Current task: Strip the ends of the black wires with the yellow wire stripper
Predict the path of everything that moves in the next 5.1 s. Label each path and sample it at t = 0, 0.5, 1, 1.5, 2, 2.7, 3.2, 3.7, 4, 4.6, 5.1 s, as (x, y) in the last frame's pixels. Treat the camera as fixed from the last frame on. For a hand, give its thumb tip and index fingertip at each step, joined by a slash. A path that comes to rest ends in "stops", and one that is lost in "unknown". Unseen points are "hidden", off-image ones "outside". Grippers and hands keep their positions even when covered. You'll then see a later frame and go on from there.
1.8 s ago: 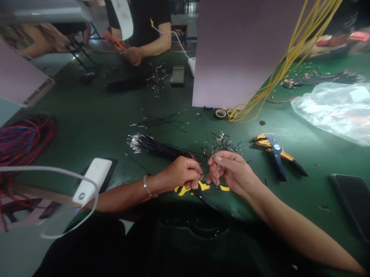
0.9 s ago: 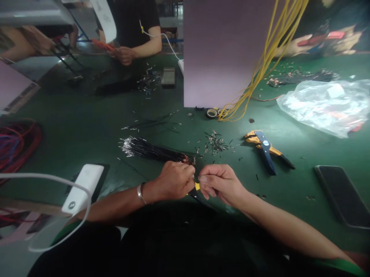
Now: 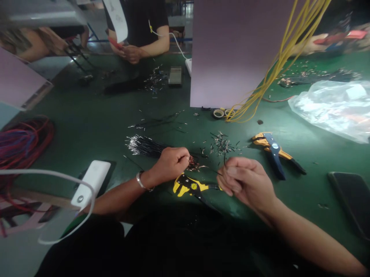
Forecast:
yellow and black wire stripper: (193, 187) (193, 187) (193, 187) (193, 187) (193, 187) (193, 187) (193, 187) (193, 187) (195, 188) (212, 158) (208, 152)
single thin black wire: (224, 162) (226, 155) (226, 155) (215, 153) (206, 152) (215, 150) (203, 148) (193, 146) (192, 145) (197, 154) (207, 162)
left hand: (186, 158)/(187, 164) (201, 154)/(207, 145) (205, 167)/(210, 161) (202, 160)/(204, 162) (194, 152)/(195, 153) (214, 156)/(221, 156) (208, 167)/(217, 171) (191, 152)/(195, 151) (190, 150)/(193, 150) (198, 159)/(198, 157) (209, 163)/(208, 159)
right hand: (224, 172)/(232, 185) (228, 161)/(237, 171) (230, 156)/(235, 167) (228, 147)/(225, 147) (225, 144)/(223, 144) (218, 150)/(215, 150) (208, 160)/(204, 165) (197, 203)/(201, 190) (211, 203)/(204, 188) (217, 176)/(220, 167) (205, 173)/(213, 159)

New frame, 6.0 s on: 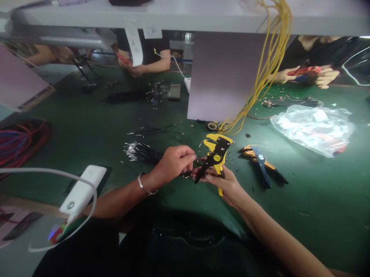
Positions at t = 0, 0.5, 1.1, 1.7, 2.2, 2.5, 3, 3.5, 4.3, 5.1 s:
yellow and black wire stripper: (216, 158) (210, 163) (209, 165) (209, 166) (208, 168) (207, 168) (208, 168) (207, 167) (213, 161) (214, 157)
single thin black wire: (197, 156) (195, 155) (200, 162) (200, 164) (199, 165) (199, 165) (199, 165) (199, 165) (200, 161) (191, 151)
left hand: (196, 157)/(196, 162) (194, 154)/(195, 157) (198, 162)/(197, 165) (200, 165)/(199, 168) (201, 167)/(197, 168) (200, 165)/(197, 168) (201, 165)/(198, 167) (200, 165)/(199, 167) (198, 163)/(199, 164) (189, 150)/(190, 153)
right hand: (205, 175)/(203, 164) (201, 178)/(200, 172) (202, 176)/(202, 174) (203, 178)/(202, 174) (201, 180)/(200, 171) (198, 181)/(197, 171) (200, 177)/(201, 174) (200, 176)/(203, 179) (206, 168)/(210, 174) (208, 169)/(207, 166)

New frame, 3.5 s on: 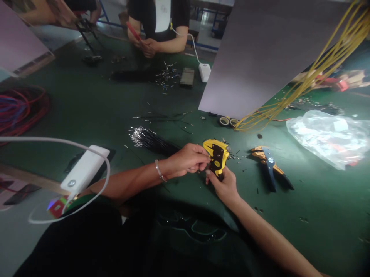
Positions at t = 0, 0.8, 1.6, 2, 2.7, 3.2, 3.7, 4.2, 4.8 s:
yellow and black wire stripper: (217, 162) (223, 157) (226, 153) (209, 168) (216, 176) (217, 175) (215, 179) stops
single thin black wire: (210, 159) (211, 155) (202, 144) (198, 141) (194, 157) (194, 160) (194, 162) (193, 163) (195, 166)
left hand: (210, 160)/(210, 161) (208, 157)/(209, 158) (200, 142)/(201, 145) (198, 140)/(198, 142) (193, 156)/(193, 159) (192, 159)/(192, 163) (192, 162)/(191, 165) (191, 163)/(191, 166) (194, 167)/(193, 170)
right hand: (208, 170)/(210, 174) (215, 163)/(218, 169) (217, 165)/(216, 161) (203, 183)/(201, 175) (208, 184)/(203, 180) (207, 186)/(202, 183) (207, 191)/(201, 189) (206, 188)/(200, 188) (203, 191)/(201, 194)

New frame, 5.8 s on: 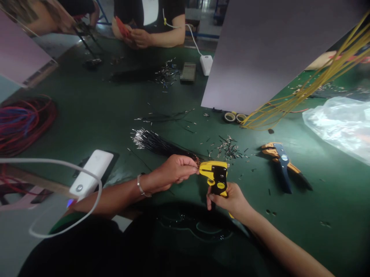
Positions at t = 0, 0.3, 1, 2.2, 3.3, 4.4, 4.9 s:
yellow and black wire stripper: (220, 184) (219, 185) (226, 178) (236, 168) (209, 175) (211, 179) (211, 180)
single thin black wire: (198, 169) (197, 168) (196, 164) (203, 178) (206, 177) (196, 161) (195, 158)
left hand: (197, 171)/(199, 173) (196, 171)/(198, 173) (195, 165)/(195, 168) (198, 177)/(201, 184) (197, 174)/(195, 182) (196, 162)/(194, 169) (193, 159)/(196, 161)
right hand: (208, 198)/(209, 198) (210, 199)/(208, 199) (212, 190)/(210, 187) (218, 178)/(217, 172) (216, 180)/(213, 179) (220, 191)/(221, 187) (224, 195)/(219, 191)

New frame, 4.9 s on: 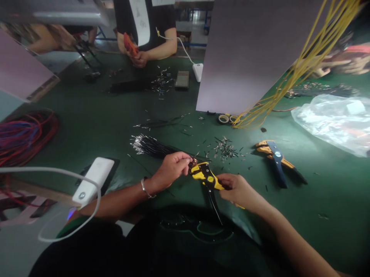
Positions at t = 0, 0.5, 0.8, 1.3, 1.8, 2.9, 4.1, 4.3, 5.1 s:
yellow and black wire stripper: (210, 180) (217, 174) (218, 174) (219, 173) (223, 173) (221, 174) (221, 173) (222, 170) (224, 166)
single thin black wire: (193, 159) (194, 159) (198, 161) (203, 160) (198, 155) (212, 172) (212, 170) (212, 170) (211, 165)
left hand: (190, 160)/(193, 163) (192, 159)/(194, 161) (199, 162)/(197, 165) (206, 160)/(203, 163) (200, 156)/(198, 160) (213, 174)/(212, 179) (216, 173)/(214, 177) (213, 173)/(213, 173) (210, 167)/(209, 170)
right hand: (223, 194)/(217, 190) (219, 191)/(220, 186) (220, 185)/(218, 179) (223, 185)/(220, 176) (220, 190)/(211, 178) (218, 190)/(216, 186) (210, 180)/(214, 183) (209, 176)/(212, 181) (211, 176)/(213, 175)

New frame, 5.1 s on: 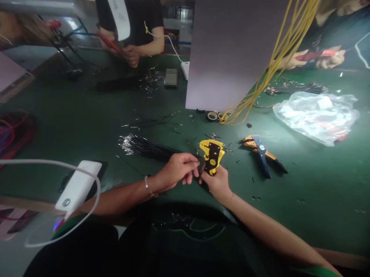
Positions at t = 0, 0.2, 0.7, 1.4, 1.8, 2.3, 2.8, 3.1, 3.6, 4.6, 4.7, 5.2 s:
yellow and black wire stripper: (213, 162) (214, 161) (214, 163) (210, 168) (210, 169) (209, 170) (209, 172) (209, 172) (210, 174) (211, 173) (215, 175) (210, 171)
single thin black wire: (200, 162) (199, 160) (187, 150) (187, 155) (187, 154) (189, 158) stops
left hand: (199, 164)/(199, 167) (198, 162)/(197, 165) (186, 150)/(187, 153) (186, 155)/(186, 157) (186, 156)/(184, 158) (189, 159)/(188, 160) stops
right hand: (201, 172)/(203, 172) (201, 171)/(203, 171) (204, 179)/(202, 172) (203, 185)/(198, 178) (205, 187)/(198, 178) (203, 189)/(197, 180) (201, 188)/(199, 185) (199, 187)/(200, 186) (198, 187)/(201, 188) (202, 188)/(205, 188) stops

